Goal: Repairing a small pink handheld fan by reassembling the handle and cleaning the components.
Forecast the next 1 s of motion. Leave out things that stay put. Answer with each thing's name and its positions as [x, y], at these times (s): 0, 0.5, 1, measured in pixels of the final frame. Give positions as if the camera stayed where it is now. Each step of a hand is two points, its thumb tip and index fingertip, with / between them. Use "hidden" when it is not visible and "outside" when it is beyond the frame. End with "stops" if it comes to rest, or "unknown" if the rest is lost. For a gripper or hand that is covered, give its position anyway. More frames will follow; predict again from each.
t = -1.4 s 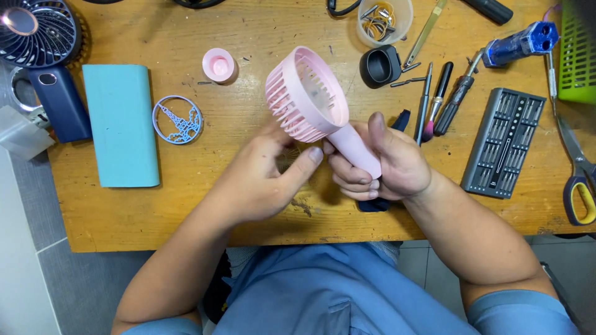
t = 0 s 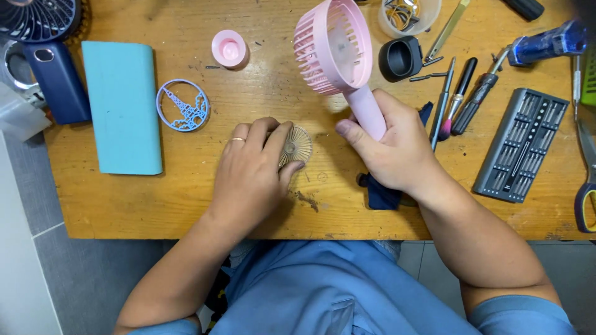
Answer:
pink handheld fan: [345, 65] [340, 71] [329, 93]
clear round fan grille: [290, 148] [302, 161] [301, 93]
left hand: [297, 162]/[286, 122] [285, 156]/[290, 140] [277, 96]/[275, 70]
right hand: [341, 127]/[347, 118] [351, 122]/[364, 111] [350, 125]/[364, 120]

